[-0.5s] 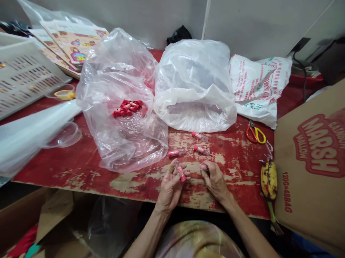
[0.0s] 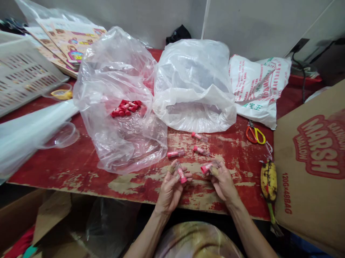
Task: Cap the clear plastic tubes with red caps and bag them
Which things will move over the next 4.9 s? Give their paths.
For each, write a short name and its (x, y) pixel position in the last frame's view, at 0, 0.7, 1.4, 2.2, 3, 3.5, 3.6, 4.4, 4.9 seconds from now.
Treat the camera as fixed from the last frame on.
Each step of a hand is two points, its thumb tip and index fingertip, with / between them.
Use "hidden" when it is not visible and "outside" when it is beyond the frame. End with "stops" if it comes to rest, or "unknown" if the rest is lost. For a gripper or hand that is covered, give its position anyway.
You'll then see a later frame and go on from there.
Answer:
clear tube with red cap: (181, 173) (180, 184) (178, 187) (177, 188) (177, 189) (177, 189) (178, 190) (177, 194) (173, 195)
clear tube with red cap: (209, 167) (196, 173) (184, 182) (183, 185) (183, 185) (183, 186) (184, 186) (183, 191) (177, 189)
clear tube with red cap: (201, 150) (201, 150) (203, 162) (206, 168) (219, 166) (220, 168) (223, 170) (194, 188) (182, 189)
left hand: (181, 174)/(175, 160) (179, 172)/(185, 168) (184, 180)/(184, 172) (183, 180)/(185, 173) (183, 180)/(185, 173) (183, 179)/(186, 172) (184, 180)/(186, 172) (182, 182)/(186, 174) (179, 189)/(181, 175)
right hand: (210, 167)/(211, 161) (194, 178)/(199, 156) (209, 162)/(205, 161) (205, 166)/(206, 169) (223, 155)/(221, 164) (226, 159)/(224, 168) (222, 163)/(223, 166) (203, 182)/(202, 165) (206, 181)/(202, 171)

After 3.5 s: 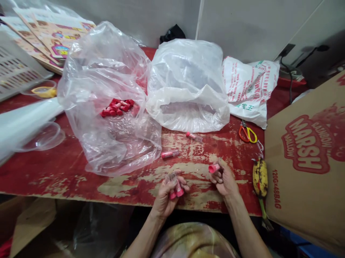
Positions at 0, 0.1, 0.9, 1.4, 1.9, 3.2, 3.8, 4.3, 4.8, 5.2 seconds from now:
clear tube with red cap: (171, 191) (173, 191) (171, 195) (167, 196) (164, 200) hidden hidden hidden hidden hidden
clear tube with red cap: (178, 187) (179, 187) (178, 192) (172, 191) (169, 194) hidden hidden hidden hidden hidden
clear tube with red cap: (215, 168) (217, 169) (189, 189) (177, 190) (174, 192) (67, 242) hidden hidden hidden hidden
left hand: (178, 180)/(180, 172) (178, 181)/(181, 173) (177, 183)/(181, 175) (173, 190)/(175, 176) (171, 192)/(174, 177) (58, 233)/(62, 230) (95, 242)/(95, 238) outside outside outside
right hand: (220, 158)/(219, 168) (216, 163)/(218, 166) (197, 182)/(197, 165) (201, 182)/(197, 171) (198, 178)/(195, 170) (159, 200)/(168, 193) (108, 251)/(128, 233) outside outside outside

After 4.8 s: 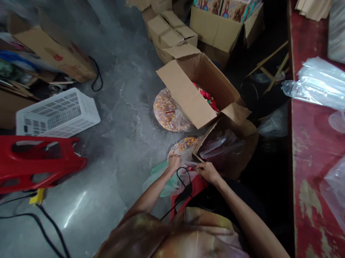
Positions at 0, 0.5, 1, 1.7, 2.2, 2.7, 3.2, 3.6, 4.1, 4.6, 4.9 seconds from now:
thin translucent plastic bag: (174, 179) (174, 180) (218, 173) hidden hidden hidden hidden hidden hidden hidden hidden
right hand: (198, 169)/(194, 173) (191, 170)/(191, 170) (211, 176)/(212, 169) outside outside outside outside outside outside outside outside

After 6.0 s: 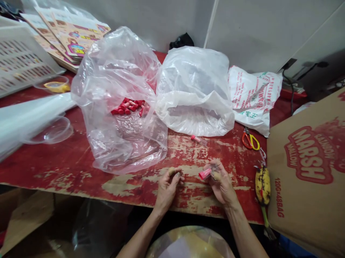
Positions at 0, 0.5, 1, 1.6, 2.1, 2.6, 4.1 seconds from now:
clear tube with red cap: (206, 173) (205, 172) (204, 169) (206, 169) (205, 168) (202, 167) (172, 178)
clear tube with red cap: (197, 140) (197, 140) (197, 140) (197, 140) (197, 140) (197, 140) (202, 173)
left hand: (180, 173)/(181, 171) (180, 174)/(181, 171) (180, 175)/(181, 172) (180, 175)/(181, 172) (179, 176)/(179, 173) (177, 177)/(178, 172) (177, 176)/(174, 168)
right hand: (212, 171)/(213, 164) (204, 174)/(206, 161) (203, 175)/(202, 166) (207, 170)/(208, 160) (208, 170)/(208, 162) (203, 170)/(202, 158) (209, 165)/(206, 167)

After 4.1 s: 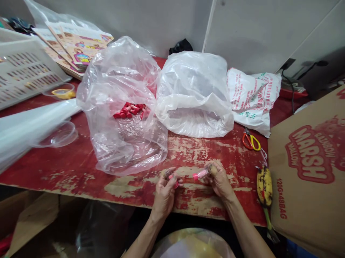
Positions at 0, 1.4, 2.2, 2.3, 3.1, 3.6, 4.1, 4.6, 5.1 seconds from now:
clear tube with red cap: (172, 179) (173, 180) (171, 181) (174, 181) (173, 182) (172, 182) (182, 186) (175, 181) (173, 181)
left hand: (177, 176)/(174, 169) (183, 178)/(180, 175) (180, 177)/(176, 172) (183, 178)/(181, 174) (186, 180)/(181, 173) (183, 179)/(178, 173) (192, 181)/(191, 180) (187, 180)/(183, 174) (183, 179)/(179, 172)
right hand: (209, 166)/(207, 168) (203, 175)/(203, 175) (202, 173)/(203, 166) (206, 171)/(205, 165) (202, 176)/(199, 165) (203, 177)/(201, 165) (205, 179)/(203, 167) (205, 179)/(204, 169) (202, 176)/(201, 166)

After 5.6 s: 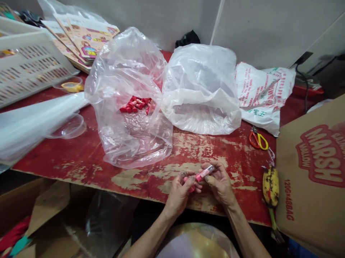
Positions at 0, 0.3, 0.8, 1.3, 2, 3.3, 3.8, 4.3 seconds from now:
clear tube with red cap: (187, 181) (184, 179) (179, 178) (185, 181) (184, 180) (171, 204) hidden hidden
clear tube with red cap: (205, 173) (204, 174) (207, 171) (209, 168) (202, 175) (176, 198) hidden hidden
left hand: (196, 177)/(194, 174) (197, 180)/(193, 176) (190, 176)/(187, 171) (182, 169)/(186, 169) (198, 179)/(194, 178) (173, 191)/(180, 179) (60, 208)/(66, 204) unknown
right hand: (209, 176)/(211, 164) (206, 175)/(209, 163) (208, 174)/(203, 166) (209, 170)/(210, 161) (205, 177)/(208, 167) (186, 194)/(185, 175) (199, 191)/(196, 183) (194, 190)/(189, 182)

